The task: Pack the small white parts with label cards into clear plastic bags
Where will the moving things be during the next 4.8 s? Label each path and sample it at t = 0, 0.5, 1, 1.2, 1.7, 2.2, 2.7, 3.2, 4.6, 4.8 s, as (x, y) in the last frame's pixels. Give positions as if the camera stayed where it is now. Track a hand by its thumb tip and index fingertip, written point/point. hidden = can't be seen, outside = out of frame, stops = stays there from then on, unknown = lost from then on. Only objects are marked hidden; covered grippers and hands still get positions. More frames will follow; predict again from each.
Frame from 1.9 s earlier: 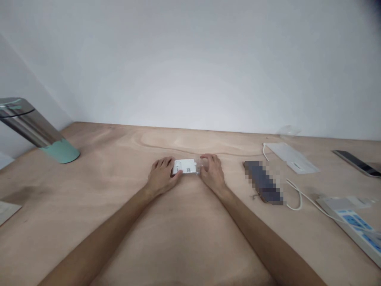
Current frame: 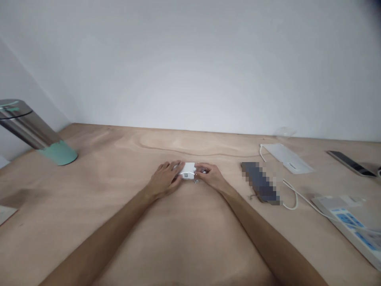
clear plastic bag with white label card: (187, 171) (186, 170) (186, 170) (186, 169) (177, 166) (178, 170) (184, 178) (182, 181) (169, 194) (169, 194)
left hand: (181, 177)/(186, 163) (181, 176)/(186, 164) (184, 179)/(184, 165) (184, 179)/(182, 167) (174, 173)/(171, 161) (178, 180)/(178, 163) (184, 184)/(191, 171) (189, 183)/(187, 178) (178, 171)/(180, 158) (182, 173)/(179, 154)
right hand: (195, 173)/(192, 167) (194, 172)/(193, 168) (195, 170)/(193, 166) (196, 169)/(195, 166) (201, 162)/(202, 160) (198, 163)/(200, 157) (198, 170)/(196, 157) (201, 169)/(197, 159) (201, 166)/(200, 157) (201, 166)/(200, 157)

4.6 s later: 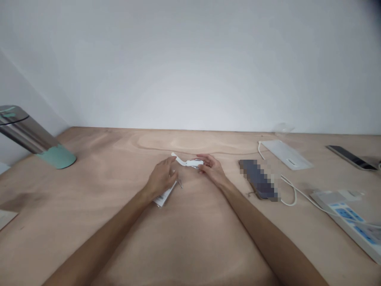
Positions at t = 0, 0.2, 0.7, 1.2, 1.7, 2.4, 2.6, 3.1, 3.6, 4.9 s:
clear plastic bag with white label card: (166, 195) (166, 195) (166, 195) (166, 195) (166, 195) (166, 195) (166, 195) (175, 179) (156, 172) (157, 174)
small white wristwatch: (191, 163) (190, 162) (188, 166) (188, 169) (186, 168) (186, 171) (185, 169) (188, 166) (188, 168) (188, 172)
left hand: (176, 171)/(177, 158) (179, 173)/(176, 154) (180, 167)/(175, 158) (183, 170)/(178, 164) (180, 165)/(181, 165) (181, 169)/(178, 169) (180, 170)/(180, 166) (177, 179)/(176, 169) (179, 175)/(184, 164) (183, 176)/(183, 167)
right hand: (199, 166)/(197, 156) (198, 166)/(197, 156) (192, 170)/(191, 160) (188, 173)/(186, 163) (190, 171)/(186, 162) (188, 175)/(184, 167) (188, 172)/(185, 166) (189, 167)/(188, 164) (191, 166)/(188, 164) (190, 168)/(191, 168)

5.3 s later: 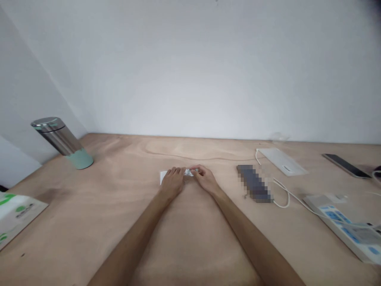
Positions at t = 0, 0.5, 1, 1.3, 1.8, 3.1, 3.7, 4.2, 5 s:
clear plastic bag with white label card: (164, 176) (163, 176) (164, 174) (166, 173) (181, 176) (185, 177) stops
small white wristwatch: (189, 172) (191, 173) (192, 171) (193, 170) (196, 169) (192, 177) hidden hidden hidden
left hand: (182, 176)/(186, 171) (181, 176)/(184, 171) (183, 174)/(187, 167) (185, 174)/(187, 169) (180, 183)/(183, 165) (185, 183)/(185, 166) stops
right hand: (193, 171)/(190, 170) (195, 176)/(191, 168) (197, 171)/(192, 167) (198, 169)/(194, 168) (204, 166)/(200, 168) (195, 172)/(196, 178) (191, 175)/(186, 178) (191, 175)/(189, 180) (204, 169)/(201, 167)

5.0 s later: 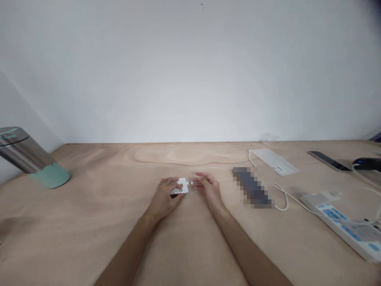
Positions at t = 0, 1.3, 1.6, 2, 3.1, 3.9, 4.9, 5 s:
clear plastic bag with white label card: (181, 187) (178, 184) (178, 183) (178, 180) (181, 182) stops
left hand: (182, 193)/(182, 188) (174, 189)/(173, 179) (174, 187)/(170, 177) (173, 181)/(167, 174) (171, 181)/(171, 176) (167, 185)/(173, 180) (171, 185)/(172, 178) (171, 186)/(170, 173)
right hand: (199, 177)/(196, 174) (193, 189)/(184, 182) (192, 187)/(184, 180) (191, 183)/(187, 179) (193, 181)/(192, 174) (194, 187)/(188, 180) (193, 180)/(191, 177) (193, 180)/(193, 173)

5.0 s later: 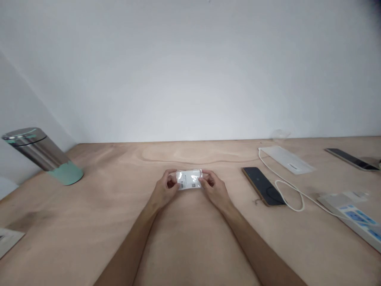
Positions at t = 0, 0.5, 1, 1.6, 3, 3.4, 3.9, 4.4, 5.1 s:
clear plastic bag with white label card: (189, 180) (189, 184) (191, 184) (191, 184) (189, 186) (189, 185) (184, 183) (176, 180) (173, 179)
left hand: (180, 184)/(178, 171) (183, 184)/(183, 179) (186, 186)/(183, 178) (186, 185)/(184, 177) (190, 197)/(185, 177) (190, 195)/(185, 178) (185, 192)/(180, 176) (177, 184)/(172, 173) (172, 183)/(167, 172)
right hand: (201, 178)/(201, 171) (200, 181)/(198, 181) (236, 171)/(234, 178) (212, 180)/(206, 173) (200, 188)/(197, 183) (200, 188)/(197, 186) (201, 184)/(200, 178) (203, 181)/(202, 177) (206, 178)/(205, 175)

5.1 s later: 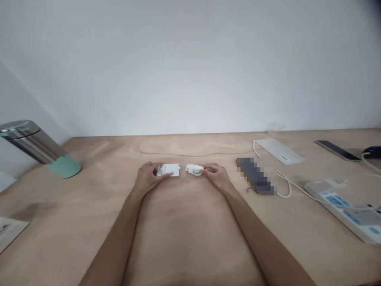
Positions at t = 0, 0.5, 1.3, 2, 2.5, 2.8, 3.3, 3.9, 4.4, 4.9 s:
clear plastic bag with white label card: (170, 170) (165, 163) stops
left hand: (169, 174)/(164, 164) (185, 179)/(186, 166) (184, 176)/(186, 171) (180, 175)/(183, 170) (180, 174)/(180, 171) (180, 175)/(182, 175) (182, 173)/(181, 169) (185, 175)/(185, 168) (183, 171)/(183, 166) (183, 171)/(184, 167)
right hand: (201, 169)/(200, 167) (195, 171)/(194, 169) (194, 177)/(191, 168) (193, 172)/(194, 169) (195, 175)/(194, 170) (195, 173)/(195, 168) (194, 174)/(193, 169) (197, 171)/(196, 168) (196, 170)/(194, 168) (195, 171)/(192, 166)

